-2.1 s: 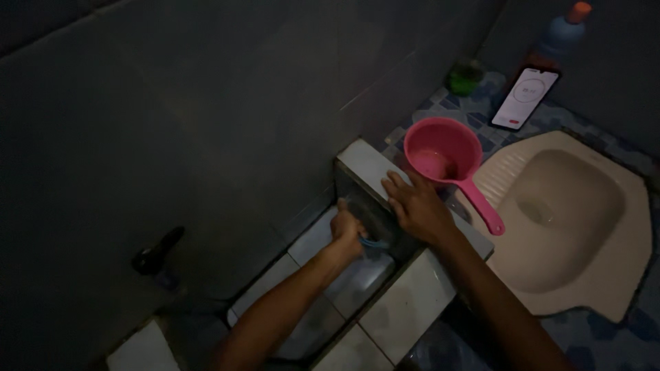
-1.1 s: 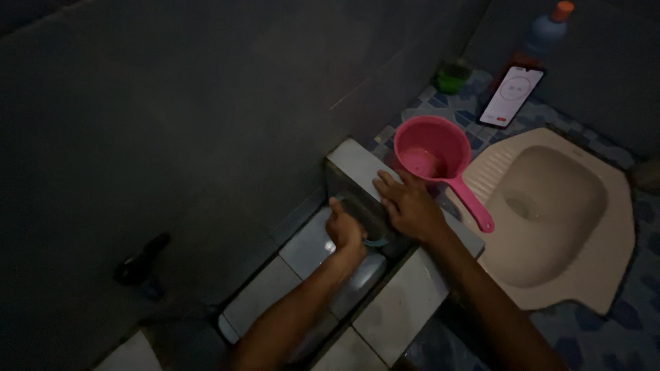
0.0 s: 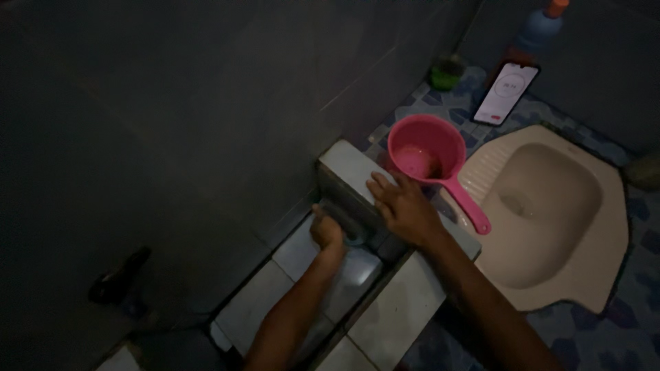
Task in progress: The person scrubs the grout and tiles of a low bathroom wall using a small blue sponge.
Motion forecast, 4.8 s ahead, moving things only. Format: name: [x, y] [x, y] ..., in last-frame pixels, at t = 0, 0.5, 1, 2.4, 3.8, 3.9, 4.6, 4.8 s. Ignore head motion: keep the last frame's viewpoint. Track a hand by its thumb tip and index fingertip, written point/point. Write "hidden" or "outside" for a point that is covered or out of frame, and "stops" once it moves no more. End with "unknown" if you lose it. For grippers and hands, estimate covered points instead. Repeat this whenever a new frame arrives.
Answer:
blue-handled scrubbing sponge: [343, 223] [350, 212] [338, 212] [337, 193] [337, 213] [333, 214] [331, 208] [334, 193]
left hand: [313, 205]/[330, 211] [316, 188]/[340, 201] [307, 196]/[328, 204] [304, 177]/[323, 189] [307, 196]/[323, 204] [305, 196]/[322, 202] [305, 193]/[319, 206] [303, 182]/[323, 194]

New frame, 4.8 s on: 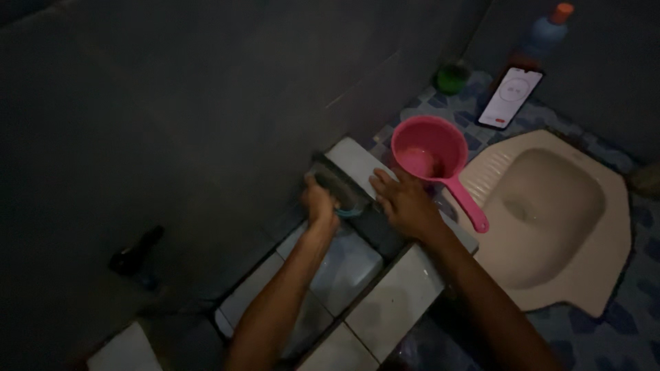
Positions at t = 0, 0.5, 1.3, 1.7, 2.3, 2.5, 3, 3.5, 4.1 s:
blue-handled scrubbing sponge: [338, 190] [336, 207] [335, 215] [338, 187] [333, 214] [334, 217] [339, 196] [333, 194] [337, 211]
left hand: [308, 178]/[327, 190] [309, 191]/[327, 201] [312, 198]/[324, 211] [306, 171]/[326, 185] [314, 198]/[322, 207] [315, 203]/[323, 213] [308, 181]/[328, 190] [303, 181]/[323, 192] [310, 189]/[330, 200]

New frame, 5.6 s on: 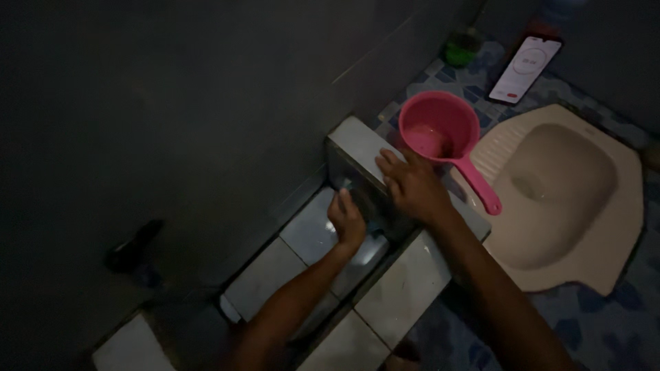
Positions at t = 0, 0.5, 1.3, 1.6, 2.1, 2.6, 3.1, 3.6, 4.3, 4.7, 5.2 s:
blue-handled scrubbing sponge: [365, 209] [377, 215] [387, 222] [384, 230] [388, 226] [389, 218] [380, 235] [385, 223] [373, 223] [371, 239] [388, 213]
left hand: [344, 189]/[356, 199] [382, 218]/[371, 231] [394, 228]/[382, 239] [392, 232]/[385, 240] [392, 239]/[385, 246] [397, 225]/[386, 238] [388, 243]/[378, 249] [390, 228]/[378, 241] [379, 231]/[378, 234] [382, 252]/[387, 235] [412, 342]/[380, 262]
right hand: [388, 181]/[379, 159] [395, 168]/[385, 153] [396, 169]/[386, 162] [396, 169]/[386, 156] [400, 171]/[389, 160] [397, 168]/[385, 158] [394, 174]/[386, 160] [393, 173]/[384, 162] [385, 242]/[373, 228] [373, 258]/[356, 223] [378, 274]/[383, 235]

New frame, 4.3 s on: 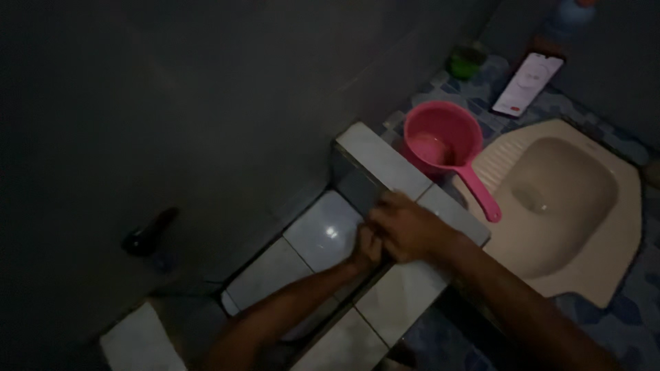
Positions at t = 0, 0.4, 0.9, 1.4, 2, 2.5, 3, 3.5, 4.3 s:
blue-handled scrubbing sponge: [377, 225] [375, 240] [393, 214] [397, 214] [399, 215] [399, 219] [401, 218] [396, 216] [386, 223]
left hand: [382, 233]/[381, 236] [385, 253]/[391, 237] [414, 341]/[384, 262] [405, 340]/[375, 262] [406, 336]/[375, 260] [407, 341]/[378, 266] [404, 335]/[379, 268] [400, 343]/[370, 269] [407, 351]/[376, 272]
right hand: [389, 242]/[378, 229] [377, 258]/[360, 224] [381, 274]/[387, 236] [378, 253]/[380, 237] [374, 249]/[378, 236] [380, 255]/[388, 244] [373, 246]/[384, 242] [373, 245]/[380, 235] [377, 265]/[382, 246]

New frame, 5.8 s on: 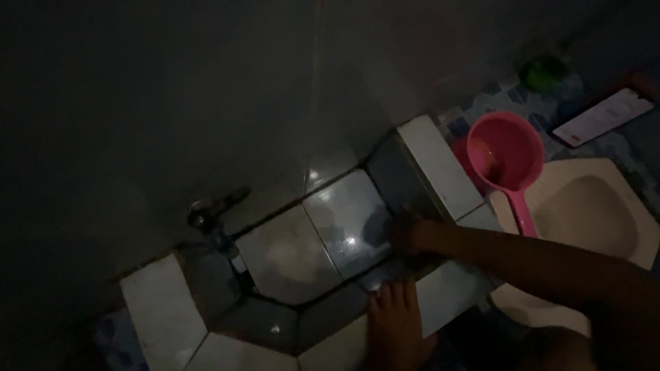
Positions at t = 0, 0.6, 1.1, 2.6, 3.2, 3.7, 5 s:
blue-handled scrubbing sponge: [414, 223] [411, 225] [419, 222] [417, 221] [439, 218] [424, 227] [410, 230]
left hand: [437, 339]/[407, 276] [443, 335]/[407, 275] [440, 340]/[410, 275] [446, 337]/[412, 276] [446, 334]/[415, 274] [445, 333]/[413, 274] [441, 306]/[423, 263]
right hand: [399, 263]/[404, 247] [393, 262]/[398, 247] [404, 260]/[407, 245] [399, 258]/[399, 245] [425, 260]/[417, 244] [409, 261]/[411, 250] [391, 260]/[397, 251]

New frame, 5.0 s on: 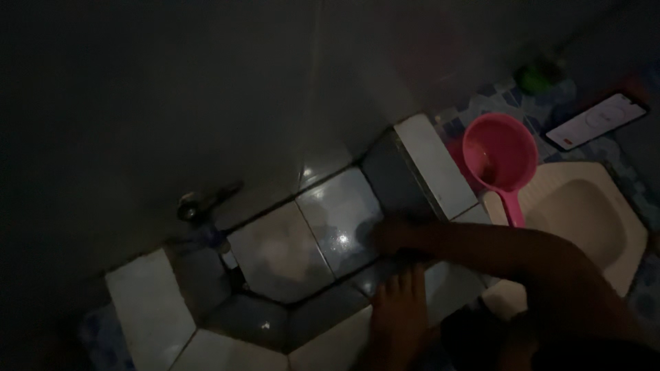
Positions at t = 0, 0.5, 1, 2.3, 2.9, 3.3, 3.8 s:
blue-handled scrubbing sponge: [402, 227] [411, 220] [412, 215] [401, 219] [350, 234] [324, 226] [242, 237]
left hand: [430, 303]/[414, 260] [435, 326]/[411, 263] [439, 325]/[414, 264] [437, 322]/[410, 263] [364, 348]/[342, 286] [224, 327]/[211, 280] [193, 292]/[195, 261]
right hand: [382, 256]/[388, 247] [396, 254]/[402, 246] [397, 249]/[405, 240] [386, 242]/[393, 238] [364, 258]/[359, 248] [322, 245]/[310, 232] [239, 254]/[235, 237]

